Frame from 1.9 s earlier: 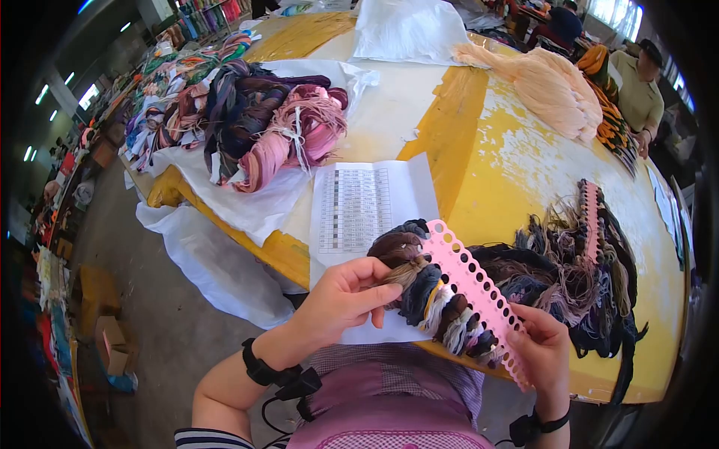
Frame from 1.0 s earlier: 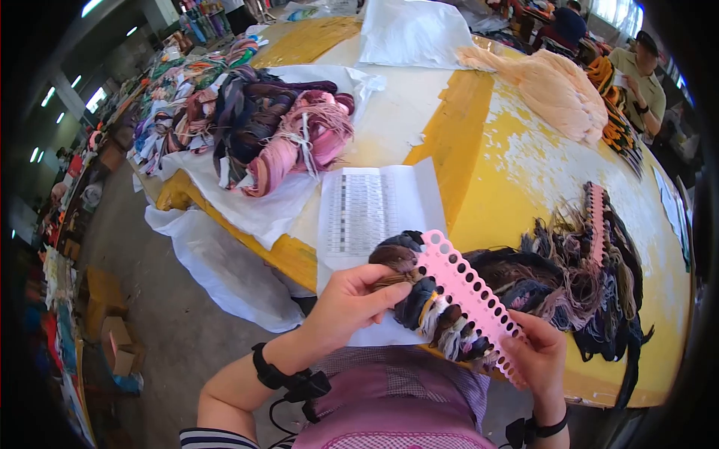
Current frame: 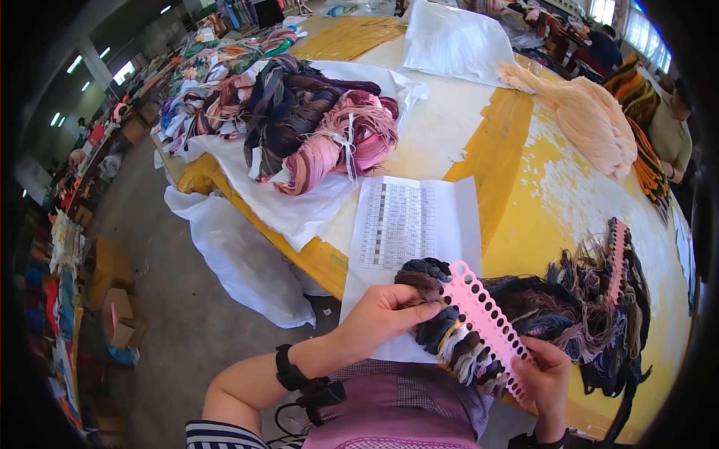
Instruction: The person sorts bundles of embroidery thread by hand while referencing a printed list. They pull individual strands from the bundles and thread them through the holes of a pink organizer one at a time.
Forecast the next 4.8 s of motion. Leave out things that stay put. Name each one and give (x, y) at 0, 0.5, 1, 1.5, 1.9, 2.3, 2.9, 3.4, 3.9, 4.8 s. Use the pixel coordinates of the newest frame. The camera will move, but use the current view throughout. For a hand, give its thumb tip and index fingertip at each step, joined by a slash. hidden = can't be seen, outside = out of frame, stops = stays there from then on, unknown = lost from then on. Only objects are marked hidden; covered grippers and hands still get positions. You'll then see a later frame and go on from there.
left hand: (440, 304)/(437, 313) (439, 306)/(440, 310) (439, 307)/(443, 308) (439, 306)/(444, 308) (437, 306)/(442, 297) (422, 288)/(437, 300) (417, 279)/(437, 300) (429, 304)/(434, 303) (431, 309)/(435, 309) (420, 305)/(428, 307)

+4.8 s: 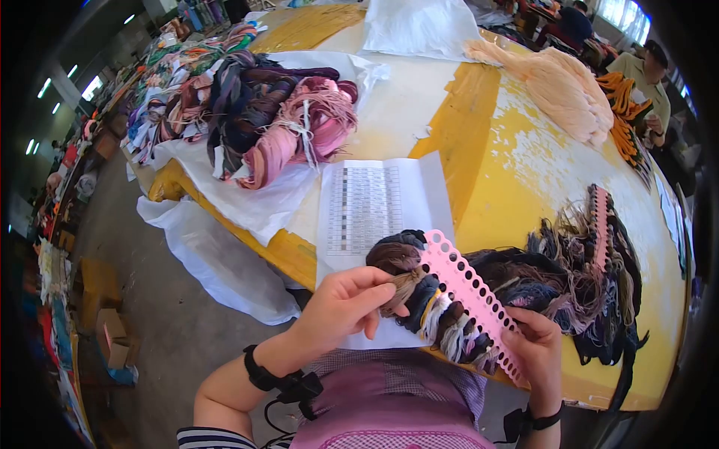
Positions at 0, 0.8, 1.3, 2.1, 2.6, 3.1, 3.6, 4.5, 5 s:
left hand: (389, 288)/(400, 290) (404, 301)/(409, 293) (390, 304)/(403, 295) (404, 304)/(406, 300) (402, 307)/(409, 290) (429, 309)/(429, 294) (426, 317)/(432, 311) (402, 306)/(416, 302) (404, 312)/(411, 301)
right hand: (505, 334)/(508, 311) (506, 341)/(508, 316) (508, 341)/(510, 317) (506, 345)/(509, 320) (509, 341)/(514, 314) (506, 347)/(513, 320) (505, 350)/(510, 322) (503, 341)/(506, 316) (508, 339)/(510, 314)

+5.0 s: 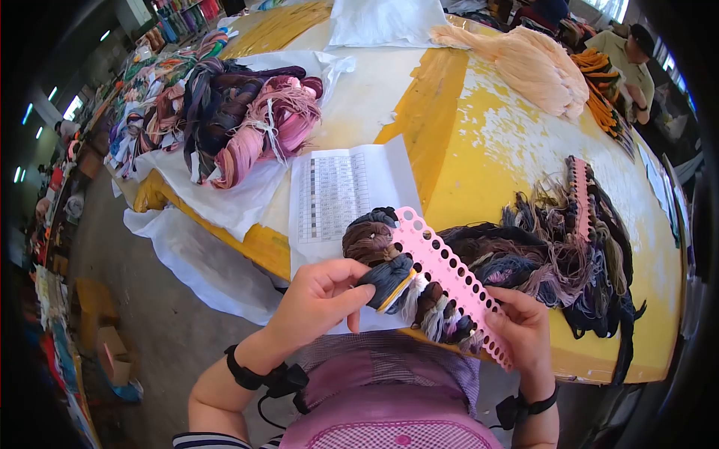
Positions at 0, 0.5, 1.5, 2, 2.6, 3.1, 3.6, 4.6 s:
pink thread organizer with embroidery threads: (443, 281) (447, 278) (439, 292) (434, 286) (440, 282) (439, 282) (453, 291) (437, 288)
left hand: (371, 292)/(378, 281) (374, 313)/(378, 294) (402, 298)/(403, 297) (392, 295)/(399, 295) (380, 296)/(383, 296) (389, 301)/(396, 283) (427, 306)/(435, 288) (391, 295)/(387, 292)
right hand: (487, 315)/(488, 289) (489, 314)/(490, 289) (487, 327)/(490, 298) (482, 320)/(484, 293) (483, 318)/(484, 291) (482, 320)/(484, 293) (499, 330)/(503, 301) (482, 326)/(485, 298)

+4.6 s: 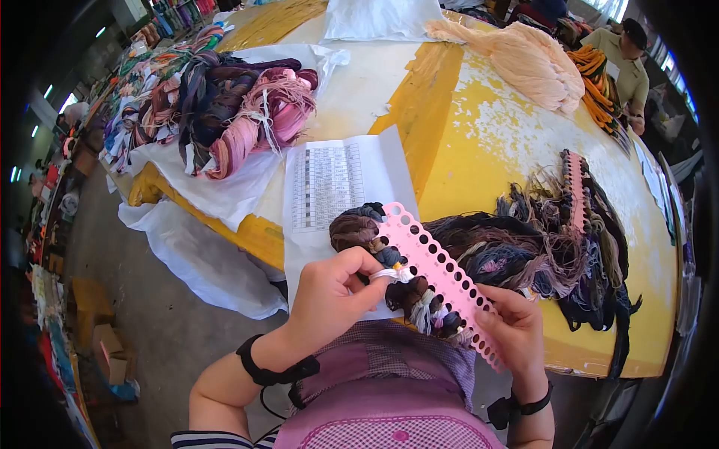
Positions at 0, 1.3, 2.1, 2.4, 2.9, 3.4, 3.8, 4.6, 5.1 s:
pink thread organizer with embroidery threads: (431, 276) (439, 276) (439, 268) (440, 261) (444, 273) (435, 284) (440, 280) (435, 278) (455, 288)
left hand: (386, 284)/(381, 280) (402, 297)/(391, 287) (391, 276)/(387, 264) (417, 302)/(417, 282) (430, 295)/(434, 300) (427, 294)/(422, 313) (423, 309)/(422, 310) (420, 300)/(421, 312) (425, 308)/(423, 300)
right hand: (477, 315)/(480, 288) (481, 313)/(482, 287) (478, 304)/(477, 278) (480, 304)/(486, 275) (485, 316)/(492, 286) (478, 325)/(481, 295) (482, 315)/(481, 287) (475, 326)/(474, 296) (485, 344)/(485, 298)

